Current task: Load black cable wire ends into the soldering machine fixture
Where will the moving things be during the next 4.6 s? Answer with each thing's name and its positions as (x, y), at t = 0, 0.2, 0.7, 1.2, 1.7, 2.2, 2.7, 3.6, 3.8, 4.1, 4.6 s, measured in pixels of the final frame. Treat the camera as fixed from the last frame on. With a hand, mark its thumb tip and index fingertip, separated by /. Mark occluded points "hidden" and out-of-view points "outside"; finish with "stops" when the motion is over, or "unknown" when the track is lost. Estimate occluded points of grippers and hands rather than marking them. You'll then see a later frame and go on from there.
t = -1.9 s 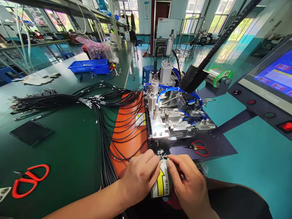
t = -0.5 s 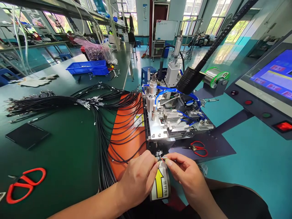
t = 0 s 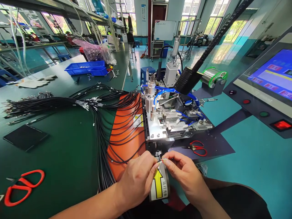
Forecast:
right hand: (165, 159)/(161, 162) (165, 160)/(163, 163) (168, 163)/(169, 170) (172, 160)/(168, 162) (164, 160)/(162, 165) (163, 160)/(162, 164) (163, 160)/(161, 164) (168, 161)/(166, 160) (169, 156)/(167, 160) (166, 155)/(169, 168) (165, 155)/(166, 165)

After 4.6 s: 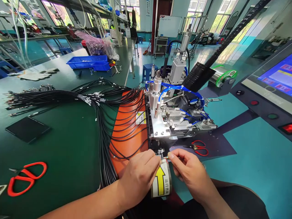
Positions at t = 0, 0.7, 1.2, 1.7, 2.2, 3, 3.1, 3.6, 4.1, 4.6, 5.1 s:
left hand: (160, 163)/(160, 168) (153, 158)/(161, 153) (153, 158)/(160, 154) (153, 158)/(160, 154) (153, 157)/(160, 154) (154, 158)/(160, 155) (154, 159)/(160, 156) (153, 158)/(161, 155) (153, 158)/(160, 154) (148, 158)/(153, 158) (145, 159)/(151, 159)
right hand: (168, 153)/(168, 163) (167, 147)/(165, 153) (165, 147)/(165, 153) (165, 146)/(165, 154) (166, 146)/(164, 153) (164, 152)/(164, 160) (164, 151)/(164, 159) (167, 150)/(166, 156) (165, 146)/(164, 152) (165, 146)/(165, 153) (168, 146)/(167, 154)

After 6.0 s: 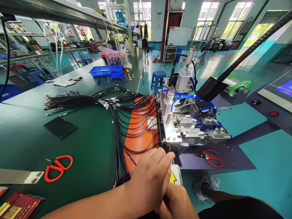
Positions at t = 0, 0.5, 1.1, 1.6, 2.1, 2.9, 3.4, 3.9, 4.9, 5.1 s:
black cable: (131, 159) (134, 157) stops
left hand: (168, 165)/(175, 156) (174, 168)/(177, 166) (171, 167)/(171, 171) (171, 167)/(168, 174) (170, 166)/(167, 174) (169, 165)/(169, 171) (170, 165)/(169, 171) (168, 164)/(173, 159) (164, 161)/(171, 158) (164, 161)/(171, 158)
right hand: (156, 193)/(159, 205) (183, 167)/(180, 165) (184, 169)/(181, 164) (185, 170)/(181, 165) (188, 169)/(184, 161) (187, 159)/(184, 165) (181, 157)/(182, 168) (180, 154)/(176, 160) (176, 151)/(175, 158) (177, 151)/(175, 159)

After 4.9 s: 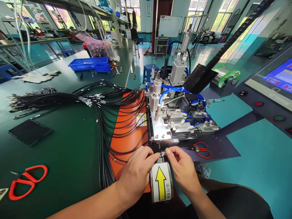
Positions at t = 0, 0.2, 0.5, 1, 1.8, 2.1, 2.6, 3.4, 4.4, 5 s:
left hand: (154, 161)/(161, 156) (154, 161)/(161, 157) (154, 161)/(161, 157) (154, 160)/(161, 157) (155, 159)/(160, 157) (155, 159)/(160, 157) (155, 160)/(160, 158) (154, 160)/(161, 157) (150, 160)/(154, 159) (148, 167)/(152, 163)

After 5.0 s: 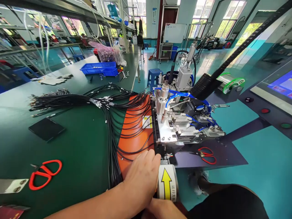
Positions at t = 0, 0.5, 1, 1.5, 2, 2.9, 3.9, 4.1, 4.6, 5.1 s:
black cable: (128, 159) (138, 149) stops
small bunch of black cables: hidden hidden (118, 185) (110, 186) (140, 167) (142, 170) (128, 167) (129, 164) (128, 161) (127, 161)
left hand: (154, 167)/(158, 164) (165, 172)/(169, 174) (113, 146)/(110, 142) (114, 149)/(105, 142) (131, 159)/(124, 158) (131, 158)/(137, 159) (170, 169)/(173, 168) (167, 164)/(167, 167) (165, 164)/(164, 169) (164, 164)/(163, 169)

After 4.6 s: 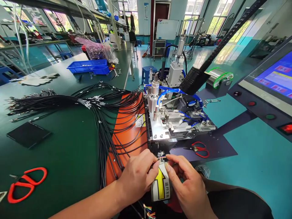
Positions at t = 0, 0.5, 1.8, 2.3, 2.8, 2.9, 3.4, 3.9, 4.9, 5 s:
left hand: (157, 163)/(157, 167) (157, 163)/(156, 167) (158, 163)/(156, 169) (157, 163)/(155, 169) (158, 164)/(157, 168) (158, 164)/(157, 168) (158, 163)/(157, 168) (151, 162)/(162, 157) stops
right hand: (168, 165)/(165, 159) (170, 169)/(165, 159) (172, 165)/(169, 158) (164, 167)/(160, 167) (167, 155)/(164, 162) (166, 155)/(164, 165) (165, 155)/(164, 164) (167, 150)/(165, 156) stops

